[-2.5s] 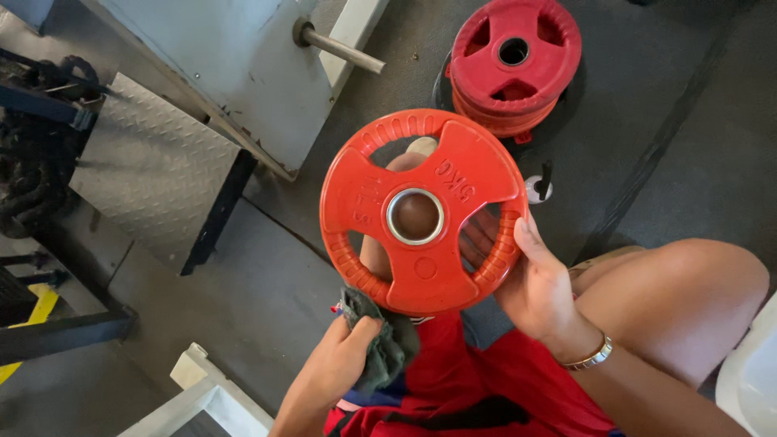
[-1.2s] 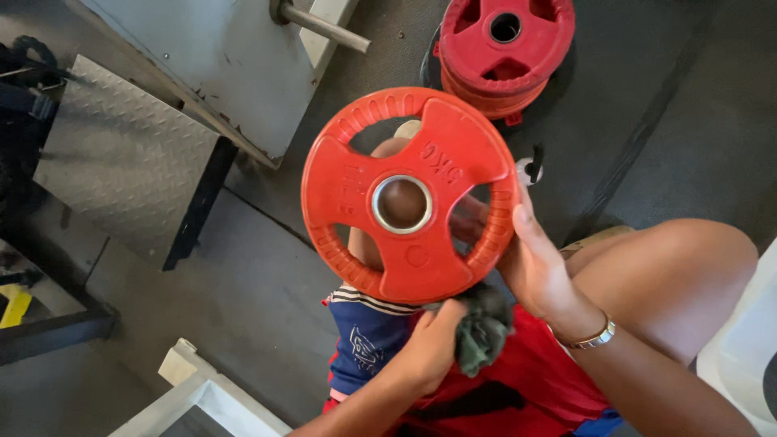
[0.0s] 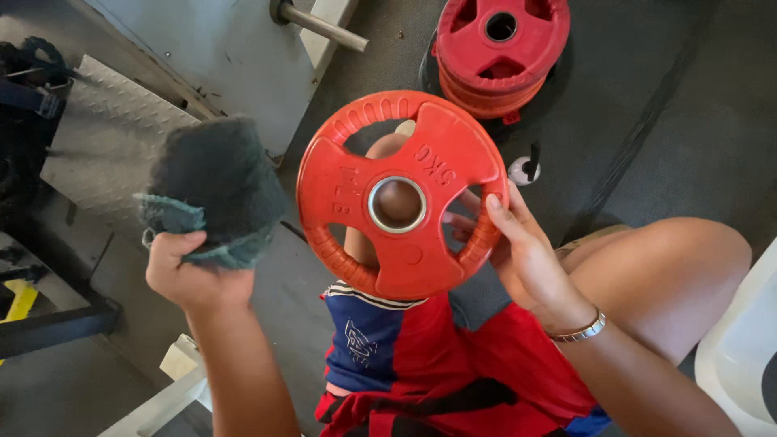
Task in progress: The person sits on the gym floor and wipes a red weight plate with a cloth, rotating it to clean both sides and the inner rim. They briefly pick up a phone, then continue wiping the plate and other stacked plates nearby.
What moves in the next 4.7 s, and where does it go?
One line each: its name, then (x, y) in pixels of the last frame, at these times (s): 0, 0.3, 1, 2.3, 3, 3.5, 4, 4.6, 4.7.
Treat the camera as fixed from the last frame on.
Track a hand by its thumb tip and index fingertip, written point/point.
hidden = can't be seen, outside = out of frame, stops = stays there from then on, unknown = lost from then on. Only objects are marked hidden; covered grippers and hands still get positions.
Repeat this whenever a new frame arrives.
gray-green cloth: (212, 194) (315, 169) (341, 112) (458, 136) (316, 205) (397, 292) (472, 175) (478, 278) (461, 293)
left hand: (202, 239)/(182, 191) (329, 208)/(322, 180) (359, 137)/(348, 112) (454, 180)/(495, 109) (318, 233)/(320, 179) (416, 317)/(407, 266) (500, 209)/(484, 140) (479, 320)/(510, 294) (472, 334)/(494, 308)
right hand: (490, 205)/(481, 175) (490, 202)/(483, 172) (493, 202)/(485, 169) (533, 187)/(458, 176) (523, 191)/(454, 181) (528, 212)/(473, 180) (540, 218)/(470, 197) (573, 198)/(464, 188) (568, 197)/(459, 188)

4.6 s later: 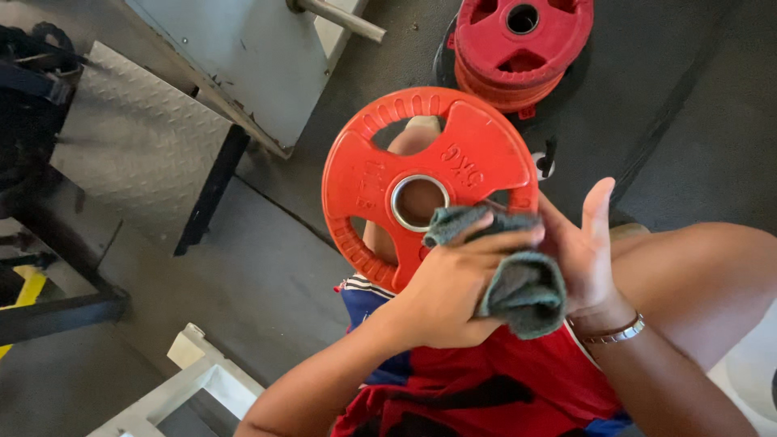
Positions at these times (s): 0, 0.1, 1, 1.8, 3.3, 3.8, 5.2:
orange-red 5 kg weight plate: (424, 198) (422, 198) (430, 197) (430, 196) (419, 201) (412, 197) (488, 136)
gray-green cloth: (507, 269) (490, 284) (366, 318) (347, 149) (451, 275) (385, 259) (253, 279)
left hand: (509, 313)/(541, 286) (502, 326)/(525, 301) (355, 342)/(369, 326) (327, 179)/(317, 147) (455, 328)/(455, 319) (352, 264)/(386, 281) (211, 306)/(255, 314)
right hand: (610, 190)/(495, 179) (606, 189)/(490, 178) (541, 200)/(502, 192) (539, 207)/(510, 178) (542, 232)/(517, 174) (495, 259)/(529, 179) (519, 221)/(541, 231)

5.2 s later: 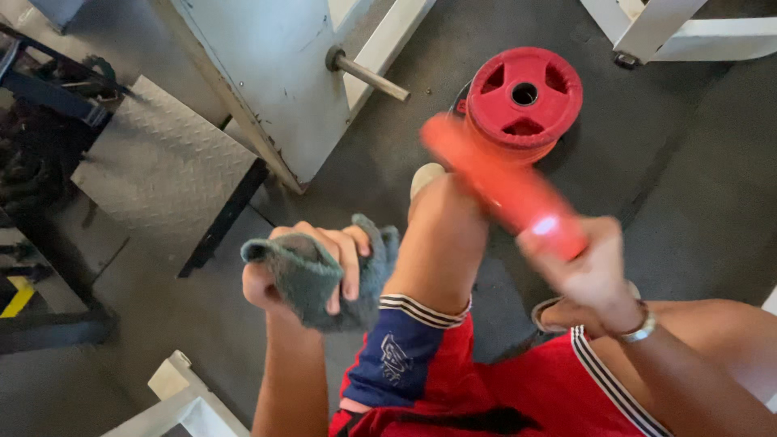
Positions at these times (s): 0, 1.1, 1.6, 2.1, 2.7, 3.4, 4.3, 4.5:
orange-red 5 kg weight plate: (504, 185) (560, 152) (487, 192) (465, 205) (454, 201) (458, 204) (441, 206) (441, 205)
gray-green cloth: (322, 277) (335, 250) (361, 236) (352, 251) (344, 244) (301, 220) (262, 202) (309, 155)
left hand: (291, 294)/(317, 309) (318, 248)/(355, 245) (339, 223)/(360, 218) (331, 236)/(349, 230) (357, 229)/(360, 228) (296, 228)/(286, 203) (242, 217)/(243, 189) (321, 180)/(329, 185)
right hand: (528, 257)/(547, 266) (691, 222)/(697, 247) (597, 219)/(601, 230) (557, 222)/(566, 231) (523, 218)/(543, 230) (526, 213)/(546, 226) (508, 212)/(526, 225) (508, 211)/(526, 224)

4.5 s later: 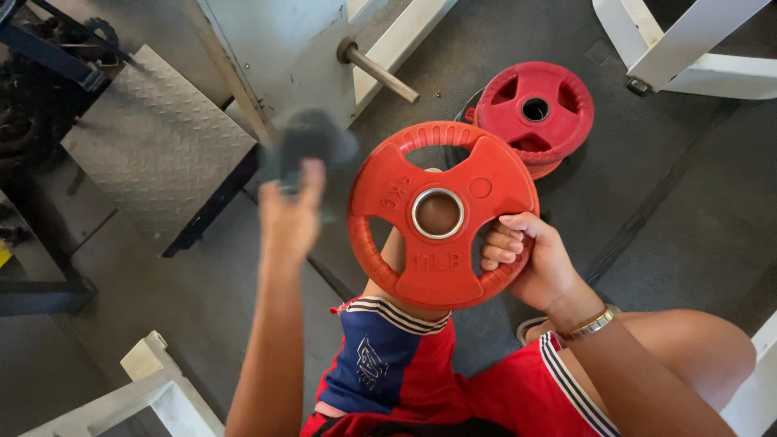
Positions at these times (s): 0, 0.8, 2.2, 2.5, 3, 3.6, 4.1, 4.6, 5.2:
orange-red 5 kg weight plate: (439, 214) (444, 210) (450, 219) (451, 222) (447, 223) (438, 230) (438, 223) (442, 213) (442, 215)
gray-green cloth: (308, 148) (463, 130) (513, 155) (529, 168) (459, 124) (360, 164) (339, 238) (353, 159) (489, 131)
left hand: (319, 176)/(327, 181) (463, 168)/(472, 138) (516, 200)/(523, 173) (531, 216)/(533, 186) (467, 165)/(459, 148) (380, 197)/(366, 203) (369, 254)/(348, 278) (378, 185)/(360, 202) (503, 168)/(493, 147)

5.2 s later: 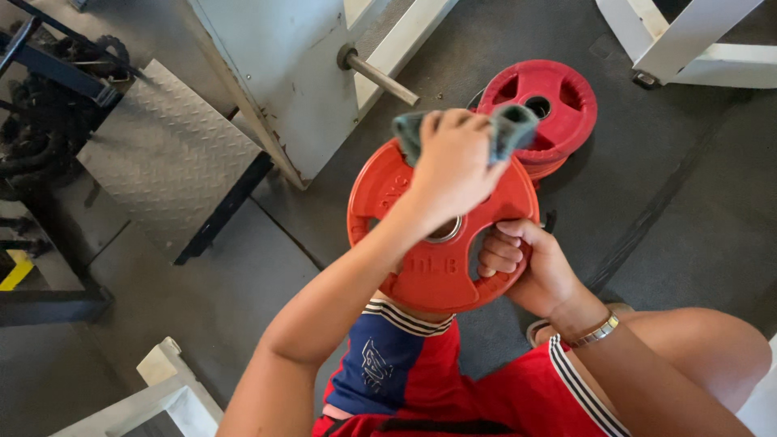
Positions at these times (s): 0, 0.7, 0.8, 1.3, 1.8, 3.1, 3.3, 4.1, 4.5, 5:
orange-red 5 kg weight plate: (441, 217) (425, 220) (423, 220) (420, 229) (424, 233) (438, 227) (435, 231) (415, 231) stops
gray-green cloth: (486, 132) (533, 195) (527, 184) (418, 130) (356, 162) (489, 139) (495, 152) (509, 228) (506, 262) (466, 307)
left hand: (501, 168)/(490, 148) (555, 252)/(537, 225) (540, 237)/(525, 208) (437, 176)/(425, 154) (375, 191)/(373, 197) (504, 172)/(489, 162) (511, 187)/(499, 177) (530, 296)/(514, 262) (511, 347)/(498, 305) (454, 370)/(459, 345)
right hand: (504, 232)/(519, 251) (492, 233)/(497, 250) (492, 233)/(497, 251) (481, 239)/(496, 258) (486, 242)/(501, 258) (540, 200)/(488, 227) (533, 204)/(482, 233) (552, 203)/(501, 241) (543, 209)/(501, 252) (512, 213)/(462, 264)

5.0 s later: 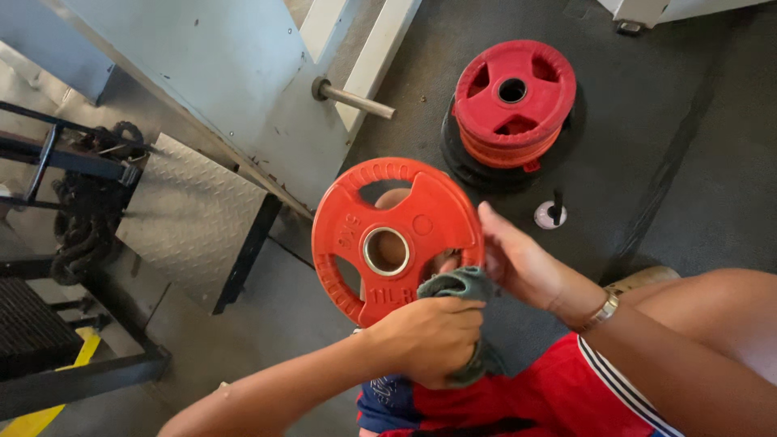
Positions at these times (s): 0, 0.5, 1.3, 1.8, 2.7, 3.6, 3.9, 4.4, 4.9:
orange-red 5 kg weight plate: (391, 248) (402, 242) (416, 252) (411, 250) (409, 246) (407, 255) (397, 255) stops
gray-green cloth: (465, 313) (395, 327) (254, 240) (336, 316) (338, 208) (449, 176) (380, 162) (314, 246) (318, 270)
left hand: (463, 380)/(465, 353) (396, 367)/(393, 367) (249, 252)/(254, 236) (358, 344)/(327, 317) (342, 217)/(338, 198) (460, 218)/(462, 187) (386, 195)/(382, 178) (317, 244)/(331, 266) (316, 265)/(335, 287)
right hand: (485, 212)/(448, 273) (488, 208)/(450, 243) (506, 211)/(471, 251) (496, 216)/(454, 233) (492, 210)/(474, 263) (471, 270)/(459, 248) (465, 278)/(448, 245) (460, 278)/(446, 246) (465, 284)/(454, 235)

